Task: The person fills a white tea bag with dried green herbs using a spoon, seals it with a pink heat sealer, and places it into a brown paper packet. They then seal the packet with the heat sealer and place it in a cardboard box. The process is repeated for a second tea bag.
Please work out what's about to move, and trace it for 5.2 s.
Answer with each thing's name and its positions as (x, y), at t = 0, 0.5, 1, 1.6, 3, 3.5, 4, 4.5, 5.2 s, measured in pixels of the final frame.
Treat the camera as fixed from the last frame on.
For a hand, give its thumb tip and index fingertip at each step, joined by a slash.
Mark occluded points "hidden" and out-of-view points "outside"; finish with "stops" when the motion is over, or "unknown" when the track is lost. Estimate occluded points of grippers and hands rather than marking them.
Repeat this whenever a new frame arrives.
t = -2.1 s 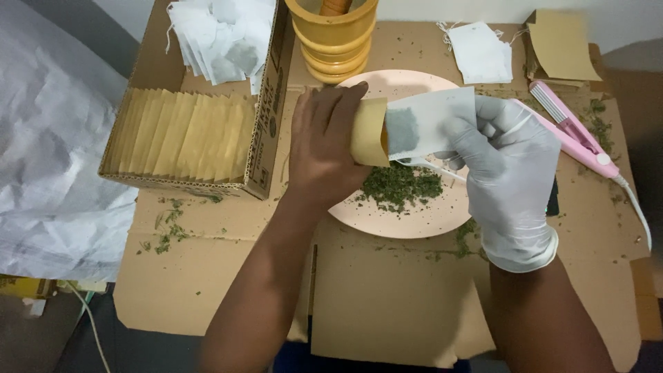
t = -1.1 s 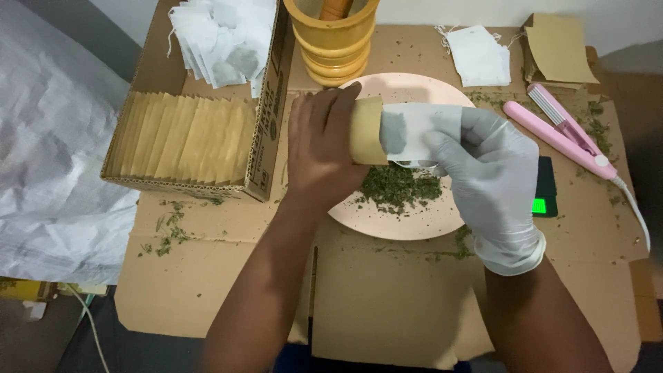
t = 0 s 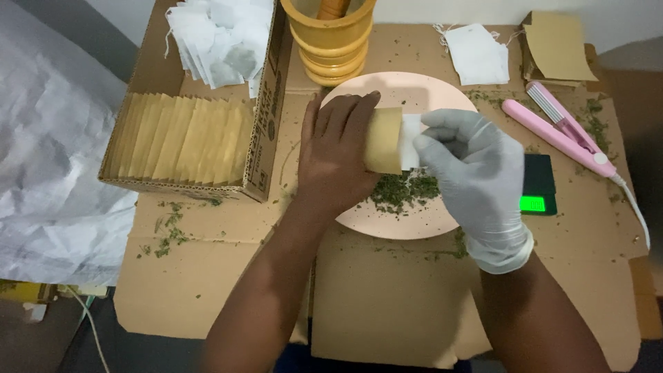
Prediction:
brown paper packet: (382, 140) (392, 147) (399, 151) (376, 164) (396, 157) (396, 152) (395, 151) (395, 150) (391, 161)
left hand: (372, 155)/(373, 99) (386, 160)/(385, 107) (390, 163)/(394, 106) (390, 188)/(402, 130) (336, 164)/(375, 127) (340, 153)/(376, 120) (339, 155)/(375, 120) (345, 157)/(375, 119) (357, 154)/(391, 130)
right hand: (422, 138)/(425, 121) (415, 149)/(421, 112) (417, 154)/(410, 113) (413, 165)/(405, 161) (443, 159)/(424, 156) (420, 179)/(420, 146) (448, 162)/(444, 118) (431, 155)/(411, 159) (428, 168)/(430, 177)

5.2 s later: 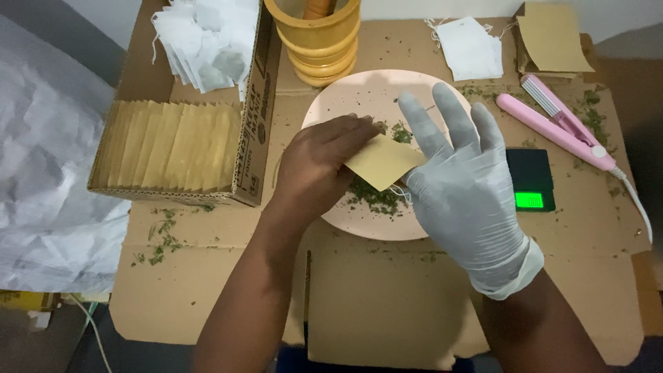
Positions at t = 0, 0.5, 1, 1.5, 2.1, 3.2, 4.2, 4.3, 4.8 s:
brown paper packet: (381, 161) (373, 150) (374, 147) (378, 153) (377, 152) (371, 159) (371, 143) (372, 147) (372, 123)
left hand: (346, 154)/(379, 129) (338, 159)/(369, 123) (332, 159)/(367, 122) (346, 163)/(378, 131) (344, 163)/(380, 131) (346, 169)/(380, 140) (336, 159)/(368, 123) (337, 159)/(371, 123) (318, 148)/(346, 99)
right hand: (419, 166)/(421, 176) (381, 174)/(403, 158) (401, 161)/(407, 154) (428, 136)/(424, 134) (424, 152)/(400, 161) (401, 164)/(398, 167) (410, 152)/(416, 128) (409, 151)/(406, 131) (442, 128)/(446, 83)

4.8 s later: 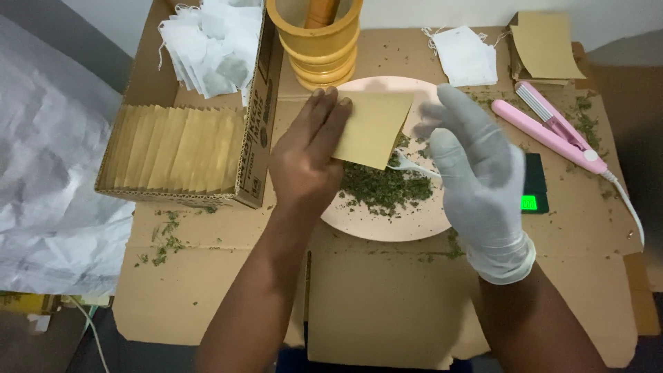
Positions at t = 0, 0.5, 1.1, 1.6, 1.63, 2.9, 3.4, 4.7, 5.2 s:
brown paper packet: (371, 128) (394, 118) (391, 160) (387, 165) (387, 165) (368, 157) (374, 153) (380, 163) (382, 163)
pink heat sealer: (549, 131) (549, 131) (549, 131) (549, 131) (549, 131) (539, 126) (528, 87) (415, 140) (414, 141)
left hand: (319, 152)/(345, 106) (347, 161)/(358, 99) (376, 177)/(387, 145) (384, 157)/(392, 148) (383, 155)/(392, 148) (359, 142)/(359, 151) (366, 141)/(369, 141) (369, 150)/(377, 141) (371, 150)/(378, 142)
right hand: (437, 134)/(440, 91) (435, 132)/(473, 77) (429, 140)/(448, 80) (420, 142)/(432, 88) (421, 142)/(433, 89) (535, 157)/(556, 121) (538, 126)/(539, 80) (417, 160)/(429, 123) (419, 160)/(429, 123)

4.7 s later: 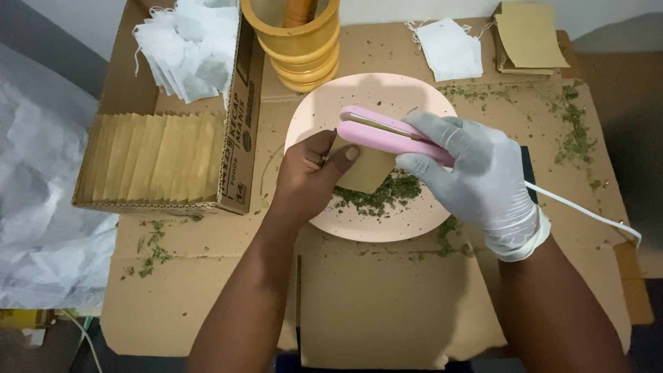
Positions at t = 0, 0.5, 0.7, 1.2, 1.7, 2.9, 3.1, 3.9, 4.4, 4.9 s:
left hand: (353, 149)/(361, 139) (355, 149)/(362, 141) (354, 150)/(363, 140) (355, 150)/(362, 141) (355, 151)/(363, 145) (356, 152)/(350, 162) (357, 152)/(355, 160) stops

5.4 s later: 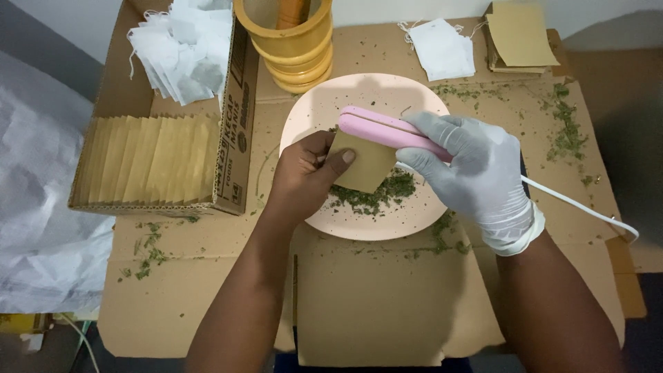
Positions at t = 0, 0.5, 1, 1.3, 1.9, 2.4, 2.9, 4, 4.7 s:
left hand: (349, 153)/(349, 159) (350, 152)/(350, 156) (349, 152)/(339, 165) (349, 151)/(346, 159) (349, 151)/(343, 164) (348, 151)/(346, 161) (349, 151)/(332, 166) (349, 152)/(344, 162) (349, 151)/(340, 165)

